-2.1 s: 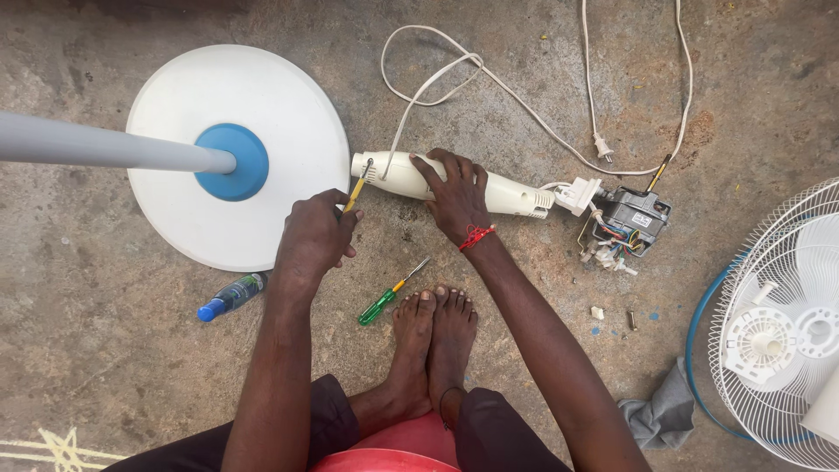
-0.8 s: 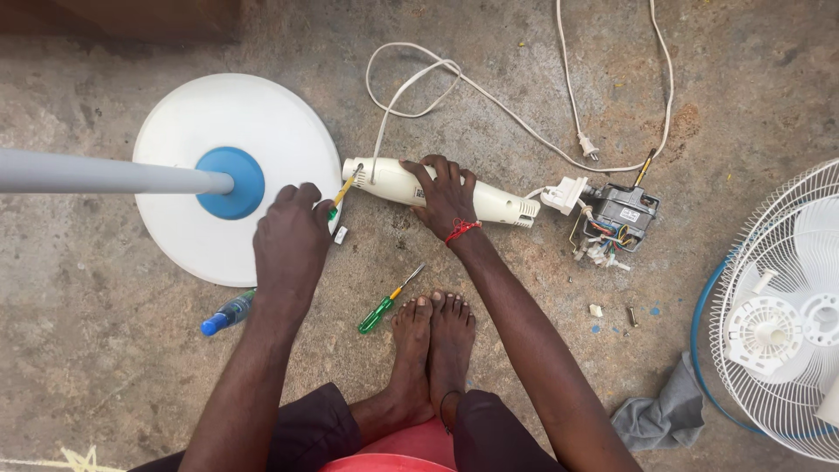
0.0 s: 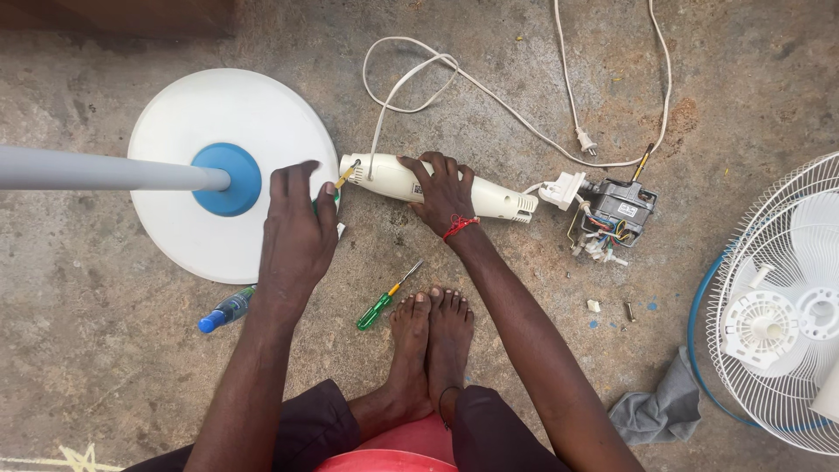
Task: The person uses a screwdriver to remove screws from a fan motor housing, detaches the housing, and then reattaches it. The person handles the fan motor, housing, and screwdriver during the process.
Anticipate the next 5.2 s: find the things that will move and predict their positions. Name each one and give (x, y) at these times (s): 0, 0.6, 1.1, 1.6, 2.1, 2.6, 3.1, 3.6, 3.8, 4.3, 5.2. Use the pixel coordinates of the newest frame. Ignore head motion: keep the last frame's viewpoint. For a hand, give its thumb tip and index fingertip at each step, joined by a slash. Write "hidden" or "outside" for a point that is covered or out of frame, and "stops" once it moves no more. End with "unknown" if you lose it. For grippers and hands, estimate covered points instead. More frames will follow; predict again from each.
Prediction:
left hand: (330, 182)/(317, 163) (320, 196)/(307, 211) (332, 193)/(314, 205) (331, 194)/(317, 207) (334, 194)/(315, 197) (330, 198)/(310, 199) (334, 196)/(318, 196) (335, 196)/(321, 188) (335, 188)/(324, 175) (335, 190)/(319, 172) (326, 196)/(316, 202)

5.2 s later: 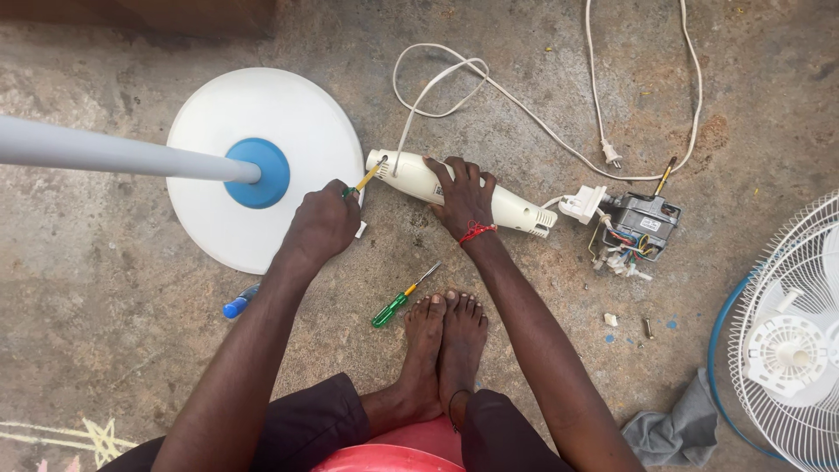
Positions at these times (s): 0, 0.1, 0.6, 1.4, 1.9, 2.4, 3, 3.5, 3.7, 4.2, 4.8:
left hand: (356, 196)/(346, 201) (356, 196)/(347, 197) (372, 205)/(362, 177) (360, 209)/(361, 181) (332, 181)/(341, 190) (351, 209)/(360, 185) (353, 205)/(345, 198) (343, 186)/(354, 189) (350, 201)/(355, 187) (339, 198)/(352, 195) (360, 204)/(351, 192)

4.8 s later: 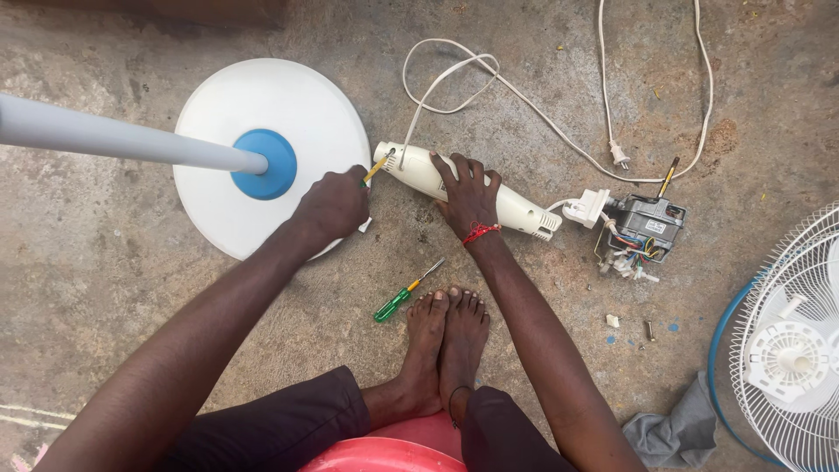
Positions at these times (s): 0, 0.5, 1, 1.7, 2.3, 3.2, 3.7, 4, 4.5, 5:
long screwdriver with green handle and yellow shaft: (368, 177) (369, 169) (378, 164) (350, 231) (400, 247) (513, 236) (499, 231) (435, 227) (407, 225) (411, 224)
cream plastic fan housing with power cord: (467, 189) (465, 191) (467, 190) (463, 190) (462, 195) (461, 187) (461, 187) (461, 187) (474, 175) (457, 205)
left hand: (368, 195)/(360, 183) (362, 174)/(364, 165) (366, 188)/(371, 165) (340, 242)/(330, 252) (409, 256)/(403, 258) (507, 251)/(511, 230) (496, 241)/(496, 232) (454, 245)/(450, 230) (432, 242)/(428, 229) (436, 246)/(429, 234)
right hand: (434, 207)/(434, 154) (435, 207)/(434, 156) (436, 207)/(435, 156) (446, 211)/(431, 157) (504, 234)/(513, 190) (645, 331)/(646, 325) (623, 341)/(619, 331) (503, 279)/(513, 254) (515, 222)/(520, 179) (504, 241)/(505, 190)

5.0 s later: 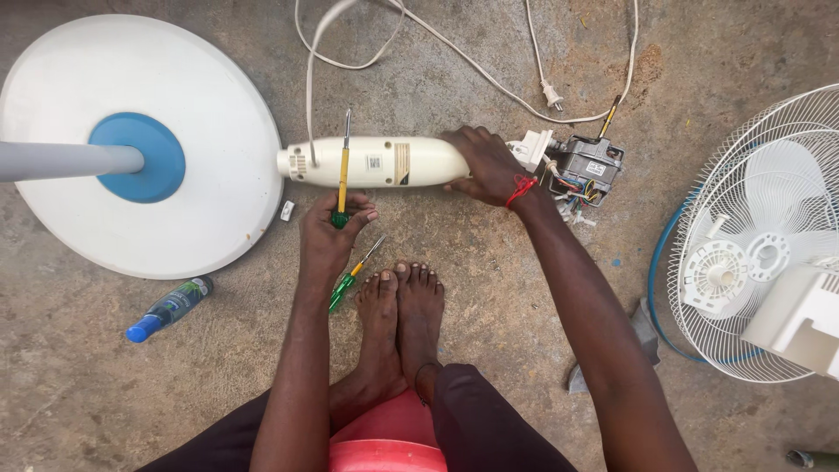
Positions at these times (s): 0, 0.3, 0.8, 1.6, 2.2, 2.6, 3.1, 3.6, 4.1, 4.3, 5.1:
long screwdriver with green handle and yellow shaft: (342, 193) (353, 190) (375, 169) (388, 174) (391, 175) (392, 175) (343, 233) (369, 216) (382, 198) (385, 195) (378, 204)
left hand: (374, 213)/(365, 201) (380, 210)/(369, 201) (393, 192)/(380, 177) (395, 194)/(384, 175) (393, 193)/(385, 175) (396, 191)/(387, 172) (346, 263)/(340, 228) (361, 244)/(357, 228) (381, 240)/(372, 231) (385, 229)/(376, 218) (365, 240)/(365, 229)
right hand: (445, 194)/(439, 138) (446, 193)/(439, 144) (444, 196)/(438, 139) (441, 199)/(439, 138) (442, 199)/(437, 139) (441, 199)/(435, 139) (441, 202)/(438, 141) (436, 204)/(439, 141) stops

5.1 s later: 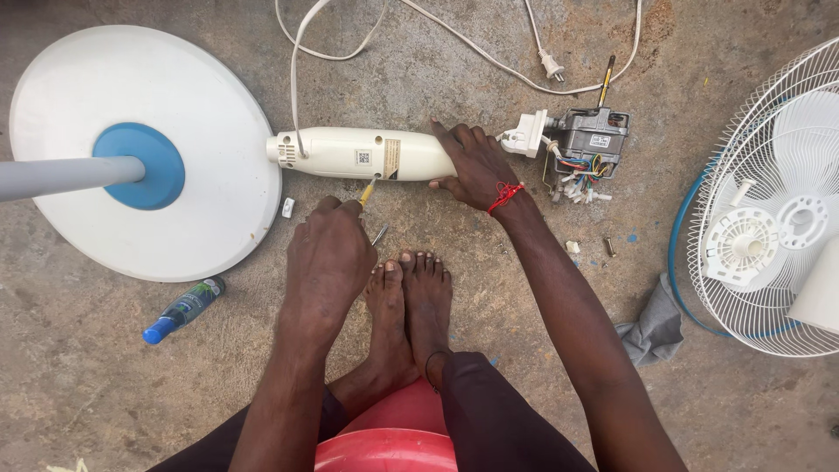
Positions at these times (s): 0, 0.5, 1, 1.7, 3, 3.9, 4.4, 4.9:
long screwdriver with green handle and yellow shaft: (364, 195) (371, 186) (370, 190) (369, 197) (365, 175) (358, 183) (353, 188) (353, 225)
cream plastic fan housing with power cord: (379, 153) (379, 151) (380, 153) (378, 152) (375, 144) (379, 139) (384, 129) (391, 122)
metal fan motor with wires: (593, 142) (593, 142) (593, 142) (593, 142) (593, 142) (593, 142) (593, 142) (619, 139)
left hand: (353, 233)/(355, 221) (373, 226)/(364, 218) (376, 245)/(361, 216) (375, 250)/(361, 234) (366, 213)/(353, 209) (337, 198)/(333, 193) (346, 212)/(339, 209) (345, 244)/(347, 236)
right hand: (431, 193)/(436, 121) (428, 194)/(436, 124) (428, 197)/(435, 126) (426, 198)/(436, 124) (421, 190)/(434, 122) (421, 192)/(436, 123) (434, 177)/(450, 135) (473, 163)/(440, 131)

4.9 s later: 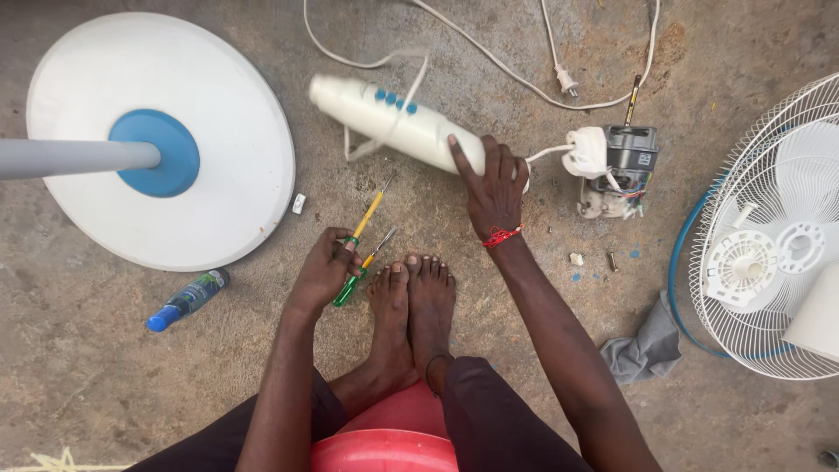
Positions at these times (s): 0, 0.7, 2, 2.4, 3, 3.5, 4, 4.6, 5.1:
long screwdriver with green handle and yellow shaft: (361, 227) (359, 193) (379, 202) (393, 212) (407, 206) (414, 221) (418, 223) stops
cream plastic fan housing with power cord: (408, 128) (410, 116) (406, 107) stops
metal fan motor with wires: (625, 160) (601, 156) stops
small metal screw: hidden hidden hidden (428, 227) (460, 201) (486, 181) stops
left hand: (352, 245)/(353, 238) (378, 210)/(368, 197) (415, 222)/(416, 220) (425, 226)/(423, 220) (423, 222)/(423, 223) (412, 242)/(412, 217) (407, 245)/(414, 217) (407, 246)/(412, 220) (411, 250)/(416, 226)
right hand: (482, 174)/(454, 141) (461, 162)/(469, 128) (427, 228)/(422, 214) (432, 231)/(434, 225) (451, 213)/(449, 206) (492, 193)/(491, 182) stops

